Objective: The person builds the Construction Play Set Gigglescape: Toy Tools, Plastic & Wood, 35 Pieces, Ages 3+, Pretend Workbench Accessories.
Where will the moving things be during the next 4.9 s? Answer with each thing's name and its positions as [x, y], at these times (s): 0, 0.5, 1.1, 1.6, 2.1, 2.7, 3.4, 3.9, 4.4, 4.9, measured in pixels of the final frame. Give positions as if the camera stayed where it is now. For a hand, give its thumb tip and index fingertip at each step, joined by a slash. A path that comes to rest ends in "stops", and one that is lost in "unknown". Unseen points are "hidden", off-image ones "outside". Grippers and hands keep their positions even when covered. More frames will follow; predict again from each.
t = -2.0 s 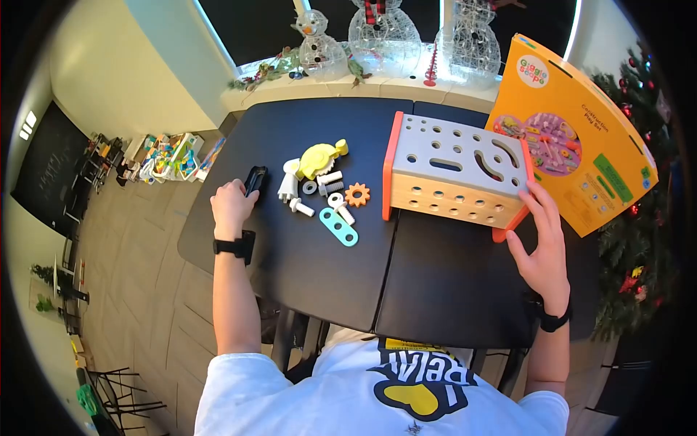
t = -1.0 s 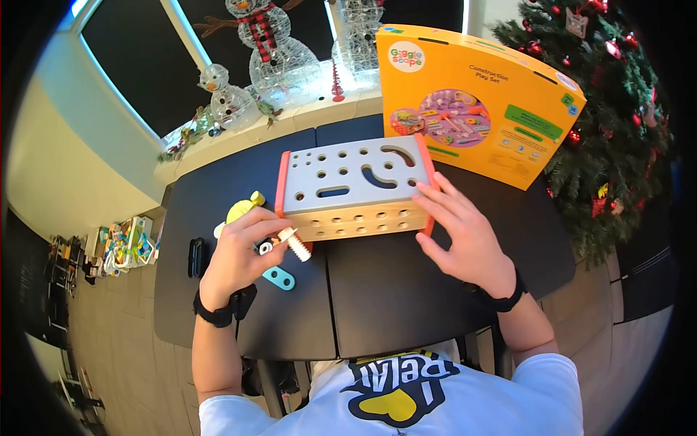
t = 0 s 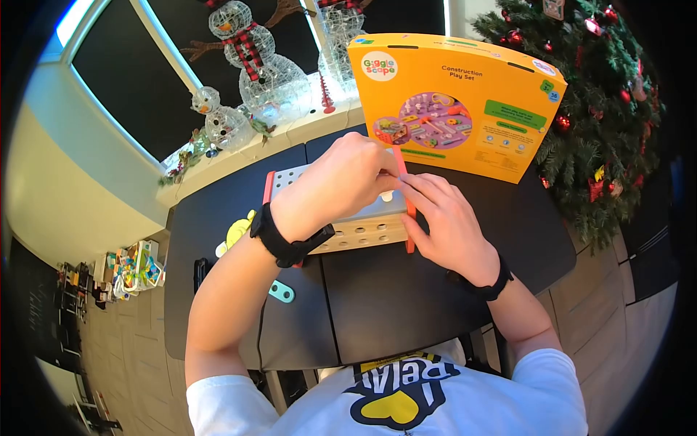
left hand: [392, 187]/[391, 173] [385, 191]/[379, 179] [385, 187]/[388, 179] [385, 185]/[381, 177] [389, 181]/[385, 175] [393, 181]/[387, 172] [378, 186]/[377, 179] [390, 183]/[383, 173] [388, 198]/[391, 189] [381, 198]/[384, 190]

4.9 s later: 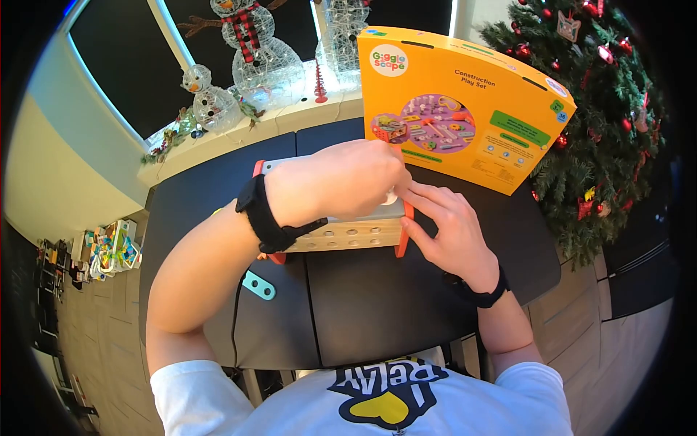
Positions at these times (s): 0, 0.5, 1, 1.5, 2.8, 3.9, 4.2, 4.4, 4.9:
left hand: [381, 201]/[385, 193] [393, 192]/[380, 178] [400, 197]/[402, 188] [378, 197]/[384, 197] [370, 198]/[386, 199] [397, 192]/[384, 184] [385, 193]/[382, 191] [382, 205]/[393, 207] [390, 201]/[377, 197]

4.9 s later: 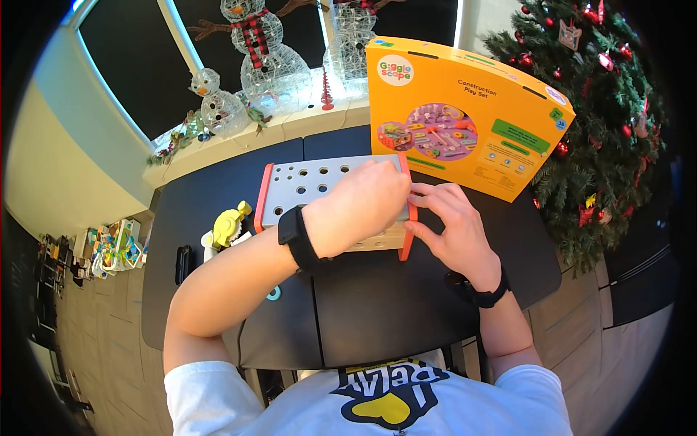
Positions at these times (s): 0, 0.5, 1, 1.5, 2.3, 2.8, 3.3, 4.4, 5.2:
wooden toy toolbox workbench with orange ends: [332, 199] [332, 199] [333, 212] [327, 214] [332, 211] [329, 218] [328, 216] [338, 207] [345, 206]
white toy bolt: hidden [390, 204] [394, 198] [395, 202] [394, 203] [386, 220] [386, 222] [399, 182] [383, 146]
gray toy bolt: hidden hidden hidden [245, 247] [244, 235] [333, 259] [346, 248] [362, 220] [365, 173]
left hand: [395, 205]/[383, 200] [380, 224]/[387, 201] [279, 231]/[289, 201] [241, 256]/[236, 245] [241, 252]/[236, 239] [324, 278]/[323, 262] [343, 259]/[332, 252] [281, 254]/[273, 226] [297, 287]/[266, 205]
right hand: [409, 225]/[415, 202] [410, 226]/[416, 200] [411, 221]/[416, 197] [409, 228]/[411, 205] [412, 242]/[410, 203] [404, 261]/[400, 225] [403, 268]/[398, 231] [411, 237]/[412, 178] [432, 165]/[403, 176]

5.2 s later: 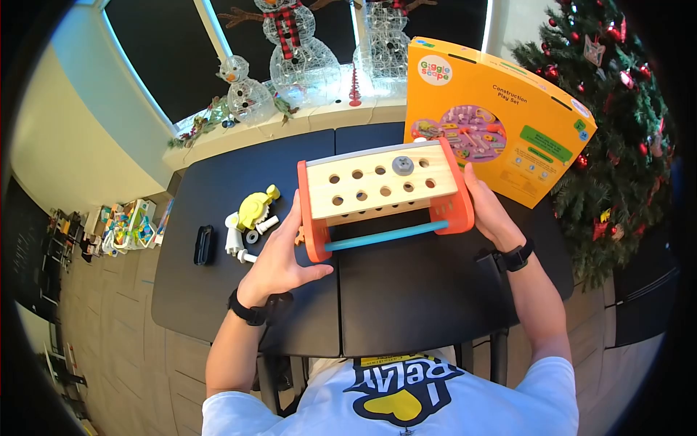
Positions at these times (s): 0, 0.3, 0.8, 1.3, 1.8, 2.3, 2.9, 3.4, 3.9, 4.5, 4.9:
wooden toy toolbox workbench with orange ends: [383, 194] [380, 202] [384, 215] [381, 210] [376, 214] [391, 214] stops
white toy bolt: [420, 141] [414, 149] [403, 163] [392, 176] [384, 183] stops
gray toy bolt: [403, 165] [392, 161] [381, 165] [376, 184] [371, 195] [376, 197] [368, 197] stops
gray toy nut: [252, 237] [252, 237] [252, 237] [252, 237] [252, 237] hidden hidden [341, 170] [399, 137] [393, 174] [390, 192]
left hand: [328, 271]/[304, 187] [330, 278]/[303, 191] [334, 286]/[326, 207] [327, 245]/[309, 211] [338, 247]/[321, 230] [260, 236]/[250, 232] [250, 240]/[250, 235] [331, 183]/[322, 175] [348, 186]/[340, 174] [355, 193]/[357, 189] [353, 194]/[357, 192]
right hand: [467, 162]/[437, 172] [451, 197]/[434, 173] [452, 202]/[440, 185] [441, 165]/[428, 155] [423, 144]/[419, 140] [414, 140]/[407, 132] [369, 163]/[362, 151] [341, 181]/[338, 162] [404, 130]/[404, 122] [402, 187]/[403, 181] [391, 197]/[390, 196]

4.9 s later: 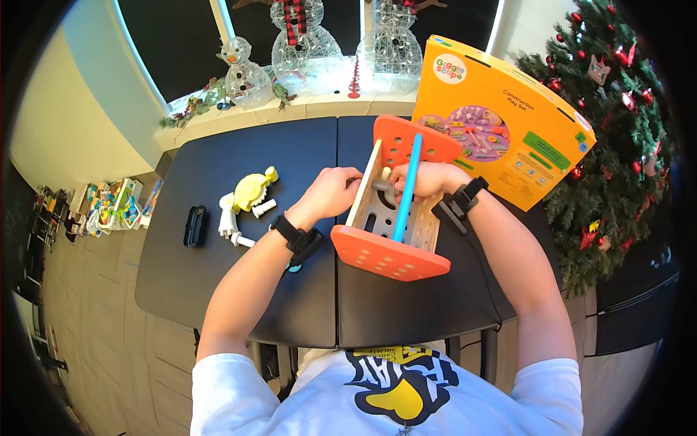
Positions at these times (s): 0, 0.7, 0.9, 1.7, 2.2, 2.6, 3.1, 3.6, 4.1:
left hand: [359, 182]/[362, 181] [372, 176]/[361, 181] stops

